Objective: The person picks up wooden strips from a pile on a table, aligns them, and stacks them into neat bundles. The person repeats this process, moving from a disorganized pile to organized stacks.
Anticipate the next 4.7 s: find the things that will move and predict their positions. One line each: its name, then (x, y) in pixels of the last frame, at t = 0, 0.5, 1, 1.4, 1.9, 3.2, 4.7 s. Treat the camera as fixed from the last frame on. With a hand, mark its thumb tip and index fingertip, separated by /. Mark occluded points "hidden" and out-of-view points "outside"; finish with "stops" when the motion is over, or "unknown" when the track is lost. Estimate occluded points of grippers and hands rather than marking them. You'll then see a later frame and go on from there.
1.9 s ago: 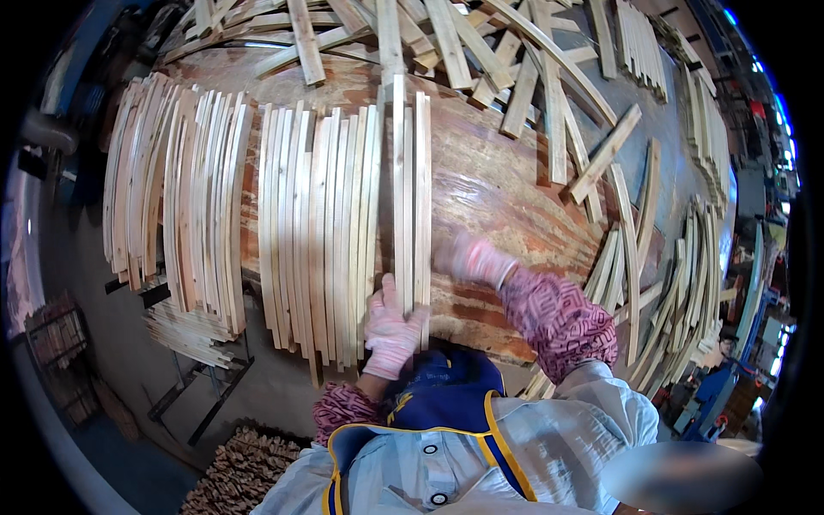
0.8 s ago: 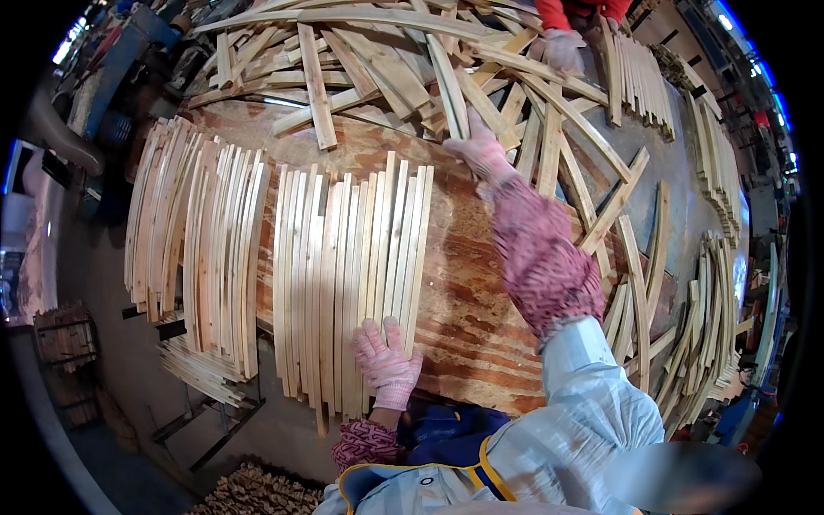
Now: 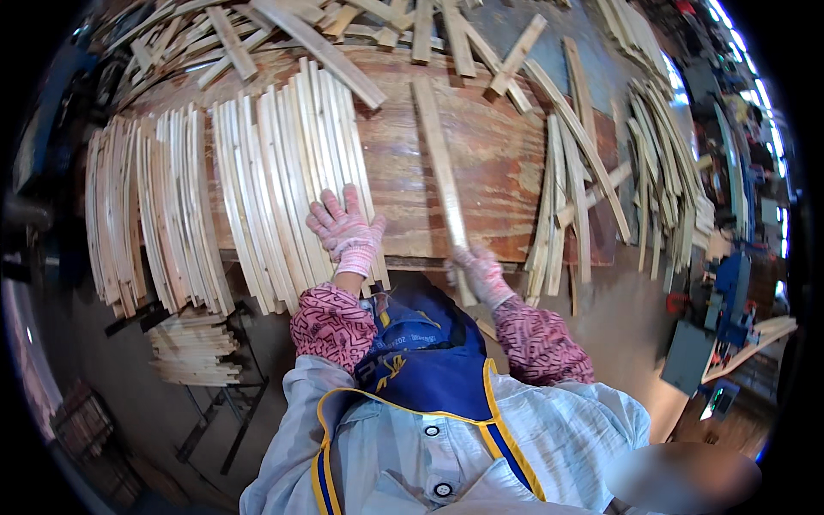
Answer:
pale wooden strip: (443, 187) (520, 157) stops
flat tan wooden strip: (322, 54) (322, 54) (325, 103) (372, 94) (354, 121) hidden hidden
long pale wooden strip: hidden (458, 19) (458, 19) (450, 1) (409, 118) (170, 190) hidden
knotty brownish wooden strip: hidden hidden hidden (443, 7) (445, 97) (381, 143) hidden
left hand: (380, 219)/(345, 188) (381, 222)/(347, 194) (328, 119)/(335, 123) (394, 180)/(371, 155) (430, 194)/(424, 173) (198, 241)/(206, 231) (394, 212)/(373, 176)
right hand: (457, 249)/(454, 253) (424, 144)/(442, 111) (386, 104)/(394, 84) (469, 49)/(478, 45) (446, 131)/(442, 139) (371, 202)/(392, 174) (559, 213)/(561, 194)

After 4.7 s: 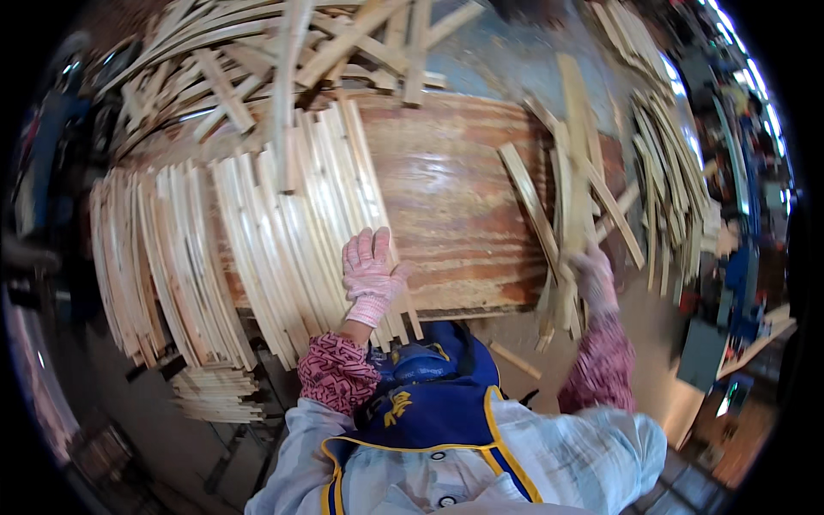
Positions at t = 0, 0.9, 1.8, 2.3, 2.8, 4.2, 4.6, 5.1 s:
wide row of aligned wooden strips: (312, 232) (312, 232) (317, 260) (343, 256) (356, 265) (427, 98) (409, 260) (399, 261)
broad yellowish wooden strip: (575, 161) (587, 211) stops
pinkish wooden strip: (286, 93) (251, 132) (246, 290) (262, 282) (268, 275) hidden hidden hidden
pale wooden strip: hidden (380, 69) (433, 212) (433, 225) (447, 246) hidden hidden hidden
left hand: (406, 266)/(382, 231) (264, 216)/(300, 192) (257, 297)/(243, 287) (285, 286)/(266, 285) (265, 245)/(246, 239) (246, 152)/(242, 135) (320, 269)/(311, 245) (323, 281)/(305, 268)
right hand: (570, 258)/(571, 235) (371, 57)/(357, 39) (433, 231)/(442, 211) (438, 284)/(453, 260) (434, 208)/(452, 186) (582, 128)/(560, 100) (508, 292)/(510, 265) (483, 288)/(497, 273)

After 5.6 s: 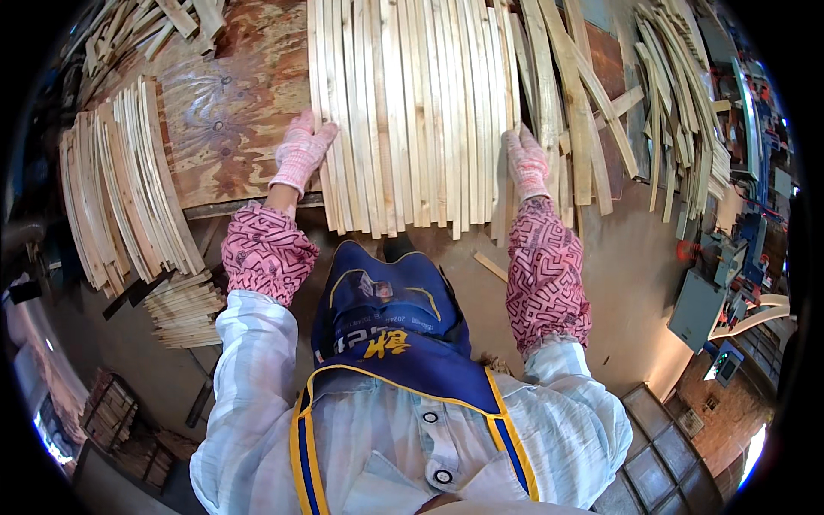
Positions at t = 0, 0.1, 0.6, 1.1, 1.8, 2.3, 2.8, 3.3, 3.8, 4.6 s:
wide row of aligned wooden strips: (415, 109) (428, 112) (450, 114) (463, 120) (427, 121) (446, 101) stops
loose bundle of wooden strips: (563, 103) (563, 103) (563, 103) (563, 103) (563, 103) (569, 118) (558, 112) (560, 101) (557, 102) (562, 133)
left hand: (333, 127)/(313, 110) (349, 131)/(331, 108) (381, 158)/(355, 120) (397, 208)/(369, 166) (371, 214)/(342, 183) (575, 146)/(532, 111) (566, 120)/(524, 104) (568, 126)/(526, 106) (538, 92)/(534, 107) (579, 154)/(542, 140)
right hand: (510, 131)/(525, 125) (524, 135)/(534, 131) (534, 145)/(553, 148) (525, 201)/(558, 189) (599, 153)/(618, 138) (624, 122)/(631, 121) (607, 148)/(607, 143) (591, 122)/(601, 112) (618, 108)/(596, 106) (582, 154)/(571, 151)

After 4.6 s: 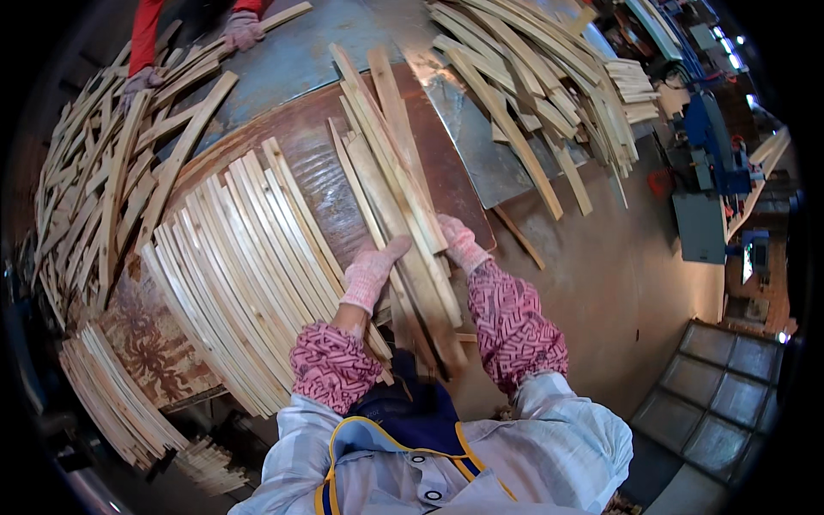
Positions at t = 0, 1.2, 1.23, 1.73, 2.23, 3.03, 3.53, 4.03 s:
loose bundle of wooden strips: (397, 212) (425, 493) (423, 491) outside hidden hidden hidden hidden
left hand: (404, 239)/(376, 237) (355, 502)/(379, 457) (357, 500)/(380, 457) outside unknown
right hand: (430, 219)/(423, 219) (400, 502)/(421, 471) (396, 503)/(417, 473) outside unknown

